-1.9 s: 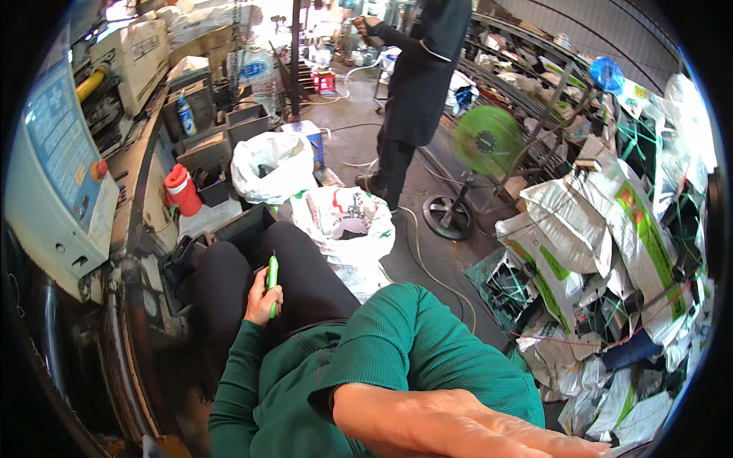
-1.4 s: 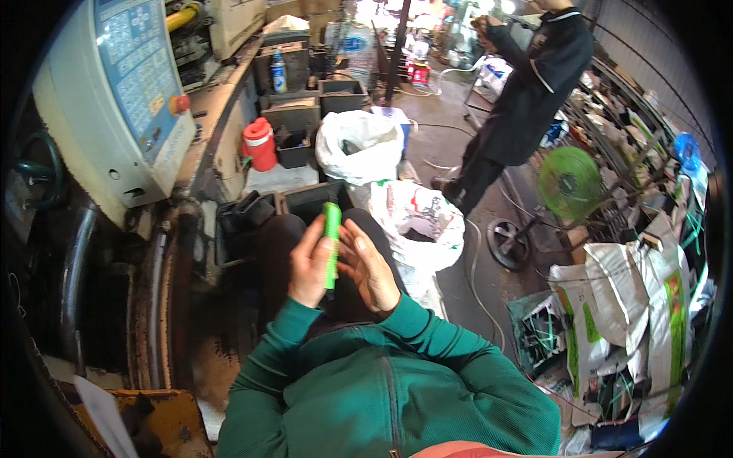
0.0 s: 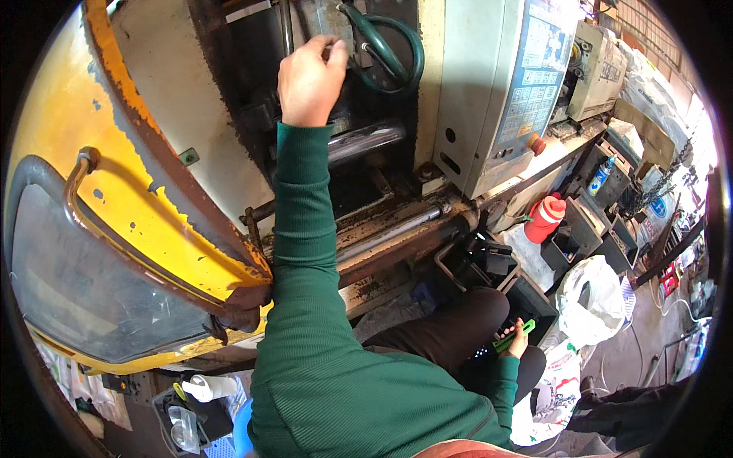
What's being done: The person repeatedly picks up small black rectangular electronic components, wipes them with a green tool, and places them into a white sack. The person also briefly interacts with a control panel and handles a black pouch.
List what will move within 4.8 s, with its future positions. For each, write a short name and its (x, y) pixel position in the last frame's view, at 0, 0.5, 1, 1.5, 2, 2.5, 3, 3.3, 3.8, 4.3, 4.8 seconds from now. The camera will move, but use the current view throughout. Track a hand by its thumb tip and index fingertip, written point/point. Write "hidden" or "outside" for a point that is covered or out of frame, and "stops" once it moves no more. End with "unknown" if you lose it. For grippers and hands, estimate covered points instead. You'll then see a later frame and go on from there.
green utility knife: (514, 335) (519, 334) (507, 337) (509, 322) (510, 320) (513, 321) (516, 329) (523, 355) (492, 405) (497, 396) (495, 390)
black rectangular plastic case: hidden hidden hidden hidden hidden hidden hidden (511, 334) (472, 387) (483, 375) (481, 369)
black rectangular plastic case: hidden hidden hidden hidden hidden hidden hidden (526, 314) (491, 372) (500, 364) (496, 360)
left hand: (342, 43)/(332, 40) (273, 57)/(270, 57) (247, 64)/(237, 65) (275, 42)/(264, 40) (277, 41)/(267, 37) (289, 32)/(278, 24) (402, 147)/(401, 108) (513, 309)/(517, 297) (389, 234)/(398, 212) (175, 193)/(184, 167) (219, 156)/(241, 117)
right hand: (520, 322)/(520, 319) (524, 320)/(523, 316) (511, 325)/(512, 322) (506, 316)/(506, 314) (505, 315)/(506, 313) (506, 315)/(507, 314) (520, 315)/(520, 301) (526, 357)/(540, 313) (487, 399)/(506, 380) (493, 387)/(509, 371) (489, 383)/(504, 369)

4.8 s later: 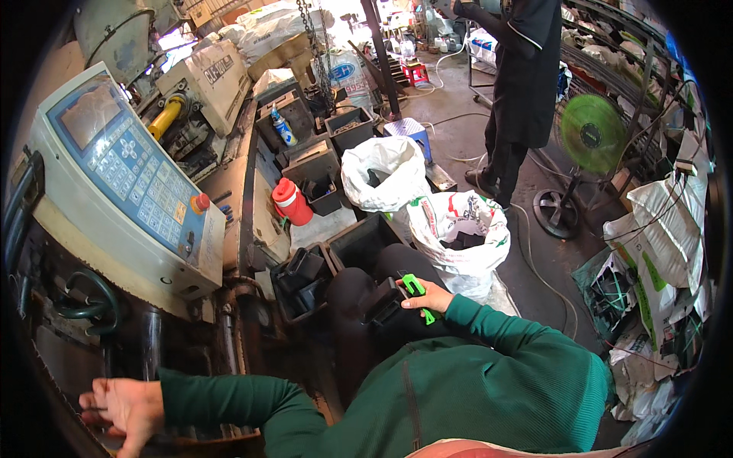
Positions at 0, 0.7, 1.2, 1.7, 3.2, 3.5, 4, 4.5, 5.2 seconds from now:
green utility knife: (417, 298) (411, 296) (419, 280) (395, 271) (364, 296) (362, 302) (361, 251) (313, 215) (367, 273)
yellow sliding machine door with window: hidden (110, 338) (207, 361) stops
black rectangular plastic case: (389, 311) (384, 310) (401, 311) hidden (426, 268) (436, 246) (428, 253) (433, 251) (410, 253)
black rectangular plastic case: (379, 298) (372, 300) (385, 299) hidden (389, 279) (387, 333) stops
left hand: outside/(101, 437) (161, 271)/(167, 233) (210, 243)/(189, 230) (401, 276)/(391, 259) (385, 291)/(368, 289) (379, 304)/(370, 291) (376, 246)/(372, 242) (324, 198)/(324, 198) (384, 274)/(377, 259)
right hand: (404, 306)/(398, 285) (398, 309)/(394, 286) (407, 299)/(408, 274) (396, 253)/(378, 243) (431, 259)/(423, 259) (446, 244)/(440, 240) (428, 254)/(422, 251) (442, 235)/(431, 234) (417, 233)/(407, 238)

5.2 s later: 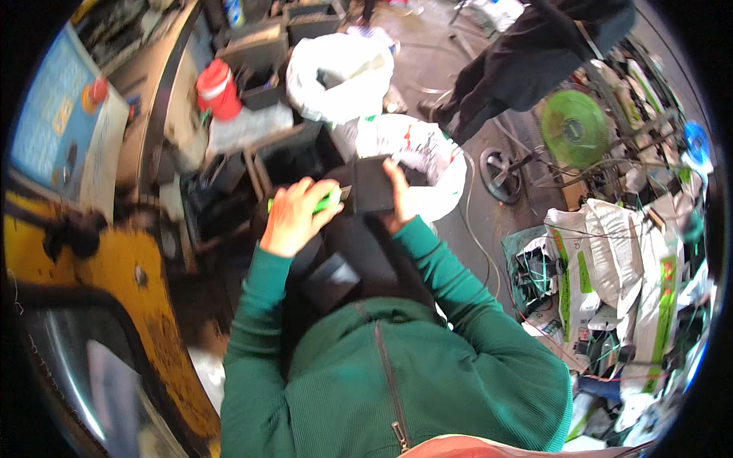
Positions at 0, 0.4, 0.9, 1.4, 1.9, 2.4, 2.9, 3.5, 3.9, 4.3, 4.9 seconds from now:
green utility knife: (316, 203) (322, 214) (313, 186) (317, 186) (284, 165) (312, 277) (259, 219) (318, 194) (329, 201) (325, 178) (343, 190)
black rectangular plastic case: (372, 185) (374, 184) (371, 187) (377, 185) (383, 182) (407, 162) hidden hidden hidden hidden hidden
black rectangular plastic case: (331, 282) (331, 282) (331, 282) (331, 282) (331, 282) (331, 292) (295, 208) (379, 171) (358, 182) (356, 203) (371, 185)
left hand: (338, 208)/(333, 187) (347, 223)/(341, 204) (342, 195)/(334, 181) (344, 190)/(335, 180) (307, 167)/(293, 162) (326, 286)/(316, 275) (282, 218)/(278, 218) (347, 195)/(337, 179) (349, 204)/(342, 194) (338, 176)/(330, 170) (358, 192)/(338, 175)
right hand: (390, 164)/(372, 166) (389, 161)/(372, 166) (382, 160)/(369, 165) (385, 161)/(371, 166) (395, 155)/(376, 162) (418, 138)/(402, 141) (350, 150)/(328, 143) (379, 199)/(385, 160) (376, 211)/(388, 161) (368, 207)/(376, 160) (373, 206)/(376, 167)

